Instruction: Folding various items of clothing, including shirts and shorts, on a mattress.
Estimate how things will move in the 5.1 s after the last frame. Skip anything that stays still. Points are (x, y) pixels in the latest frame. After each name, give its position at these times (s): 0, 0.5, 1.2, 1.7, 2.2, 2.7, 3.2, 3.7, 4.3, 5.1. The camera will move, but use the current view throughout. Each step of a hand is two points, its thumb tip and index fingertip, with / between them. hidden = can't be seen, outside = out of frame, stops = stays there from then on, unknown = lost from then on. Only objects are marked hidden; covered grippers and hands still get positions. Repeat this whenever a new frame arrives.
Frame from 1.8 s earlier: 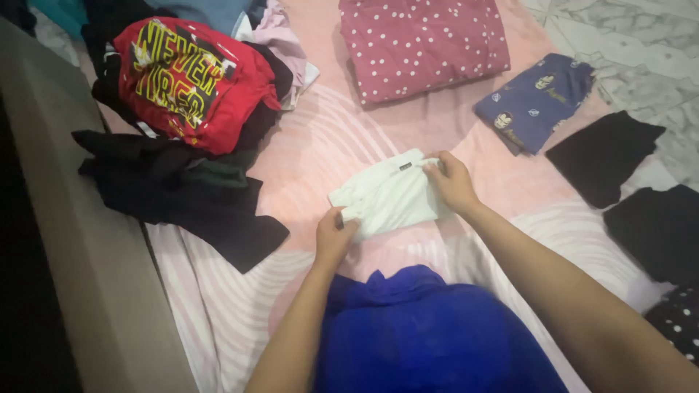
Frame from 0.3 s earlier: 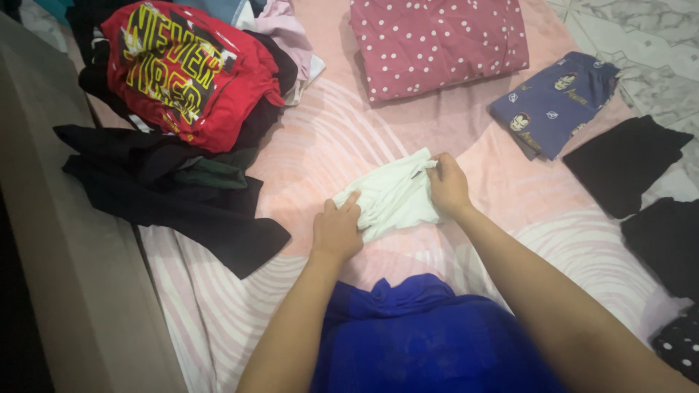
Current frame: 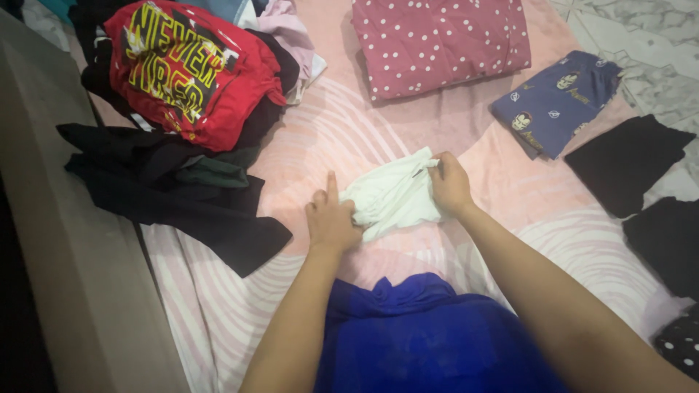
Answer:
pale mint shorts: (394, 195) (395, 196) (395, 196) (396, 196) (394, 197) (390, 197) (392, 195) (396, 194) (396, 188) (380, 212)
left hand: (364, 227)/(353, 211) (358, 228)/(360, 215) (363, 230)/(360, 218) (368, 225)/(360, 214) (355, 190)/(355, 188) (336, 177)/(337, 176) (360, 197)/(353, 190) (363, 193)/(352, 185) (394, 217)/(373, 172) (340, 235)/(334, 241)
right hand: (431, 167)/(434, 162) (430, 166)/(433, 162) (430, 166)/(434, 161) (432, 167)/(435, 162) (430, 165)/(433, 160) (431, 165)/(434, 160) (428, 164)/(433, 159) (427, 159)/(434, 155) (393, 190)/(397, 160) (377, 260)/(368, 234)

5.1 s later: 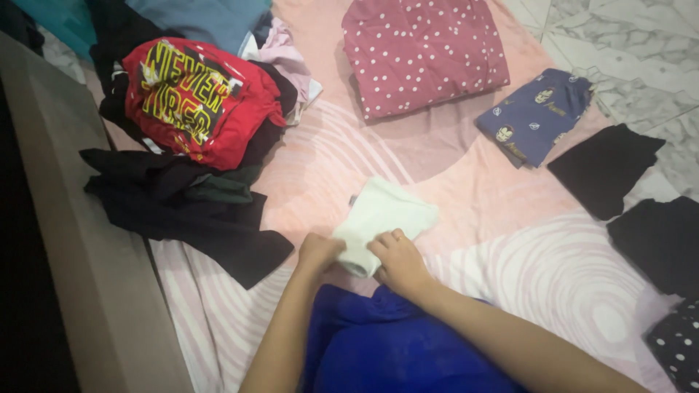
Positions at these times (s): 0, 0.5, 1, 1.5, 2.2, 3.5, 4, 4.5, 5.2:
pale mint shorts: (381, 222) (393, 222) (400, 224) (398, 221) (428, 229) outside (674, 246) stops
left hand: (343, 245)/(338, 251) (377, 222)/(376, 211) (383, 213)/(373, 194) (382, 208)/(351, 179) (411, 230)/(414, 210) (577, 261)/(559, 242) (542, 234)/(527, 222) (318, 214)/(311, 205) (250, 216)/(236, 198)
right hand: (379, 266)/(369, 242) (402, 229)/(391, 227) (414, 230)/(425, 231) (406, 233)/(433, 233) (448, 229)/(429, 218) outside (619, 241)/(645, 239) (345, 221)/(357, 203) (282, 231)/(295, 222)

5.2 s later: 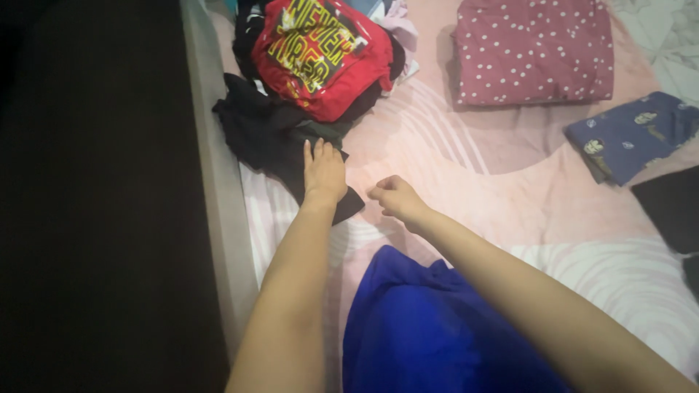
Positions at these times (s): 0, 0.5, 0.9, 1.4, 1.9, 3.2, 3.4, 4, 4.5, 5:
dark green shorts: (322, 132) (408, 161) (405, 174) (512, 220) (528, 226) (478, 210) (466, 215) (485, 226) (510, 228) (523, 160)
black and gray clothes bundle: (280, 147) (322, 177) (324, 195) (341, 171) (365, 185) stops
left hand: (340, 170)/(331, 149) (461, 216)/(468, 198) (373, 226)/(393, 204) (302, 173)/(298, 157) (474, 197)/(461, 185) (412, 207)/(402, 208) (412, 220)/(402, 220) (436, 247)/(433, 246) (458, 223)/(457, 200) (498, 200)/(501, 172)
right hand: (369, 190)/(377, 187) (453, 160)/(439, 161) (445, 189)/(444, 175) (578, 234)/(584, 224) (512, 221)/(520, 198) (568, 198)/(565, 199) (524, 238)/(513, 244) (552, 241)/(570, 240) (495, 257)/(491, 236) (607, 198)/(611, 170)

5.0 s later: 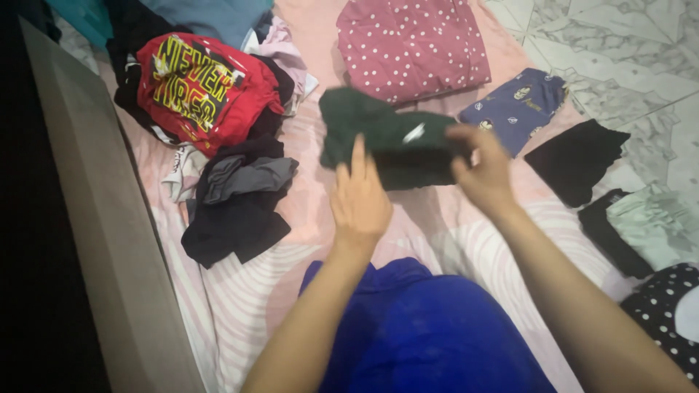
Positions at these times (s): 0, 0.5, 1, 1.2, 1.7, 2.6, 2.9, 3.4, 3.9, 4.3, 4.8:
dark green shorts: (391, 142) (389, 163) (398, 198) (401, 199) (357, 209) (386, 248) (392, 217) (397, 196) (414, 199) (372, 186) (395, 126)
left hand: (372, 184)/(367, 159) (403, 235)/(399, 211) (445, 249)/(455, 227) (440, 243)/(455, 217) (316, 216)/(317, 186) (395, 233)/(390, 226) (316, 171)/(335, 177) (388, 166)/(401, 170) (449, 215)/(442, 216) (296, 156)/(299, 168) (334, 166)/(334, 166)
right hand: (463, 158)/(454, 133) (398, 204)/(390, 207) (367, 199)/(350, 184) (355, 189)/(331, 177) (355, 224)/(352, 225) (412, 294)/(411, 289) (463, 277)/(465, 267) (431, 210)/(421, 198) (397, 167)/(388, 144) (441, 159)/(439, 157) (475, 156)/(466, 151)

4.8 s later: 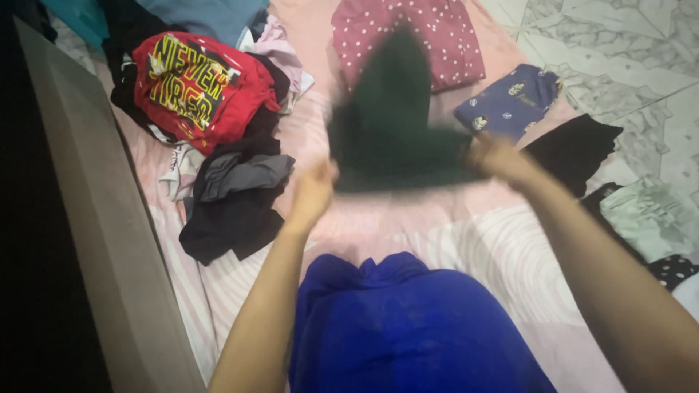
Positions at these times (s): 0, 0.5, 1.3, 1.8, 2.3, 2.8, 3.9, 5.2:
dark green shorts: (393, 126) (402, 246) (400, 204) (394, 192) (399, 204) (412, 213) (389, 195) (389, 188)
left hand: (332, 166)/(333, 165) (366, 244)/(352, 254) (354, 181)/(351, 174) (345, 166)/(342, 158) (348, 205)/(344, 211) (381, 196)/(379, 206) (355, 205)/(318, 180) (382, 216)/(372, 183)
right hand: (472, 155)/(463, 150) (437, 212)/(444, 203) (418, 151)/(413, 156) (457, 144)/(443, 147) (441, 147)/(444, 151) (440, 175)/(435, 194) (425, 167)/(432, 164) (386, 218)/(380, 190)

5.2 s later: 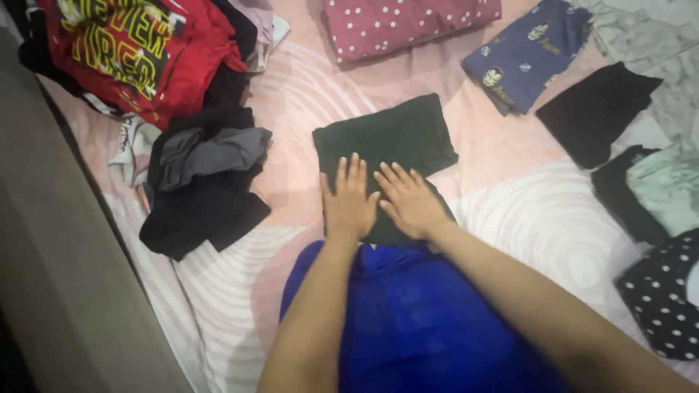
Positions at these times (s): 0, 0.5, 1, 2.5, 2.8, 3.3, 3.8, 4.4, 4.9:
dark green shorts: (386, 164) (383, 178) (391, 176) (387, 182) (378, 172) (375, 170) (379, 170) (387, 167) (391, 168)
left hand: (378, 196)/(365, 158) (354, 213)/(323, 201) (345, 216)/(324, 213) (355, 231)/(347, 223) (331, 196)/(325, 186) (320, 188)/(308, 194) (380, 206)/(342, 162) (371, 190)/(341, 161) (381, 187)/(345, 158)
right hand: (382, 200)/(375, 167) (436, 205)/(449, 219) (455, 188)/(433, 185) (472, 206)/(465, 198) (422, 123)/(421, 125) (440, 124)/(438, 136) (417, 178)/(412, 176) (452, 143)/(444, 163) (451, 150)/(448, 164)

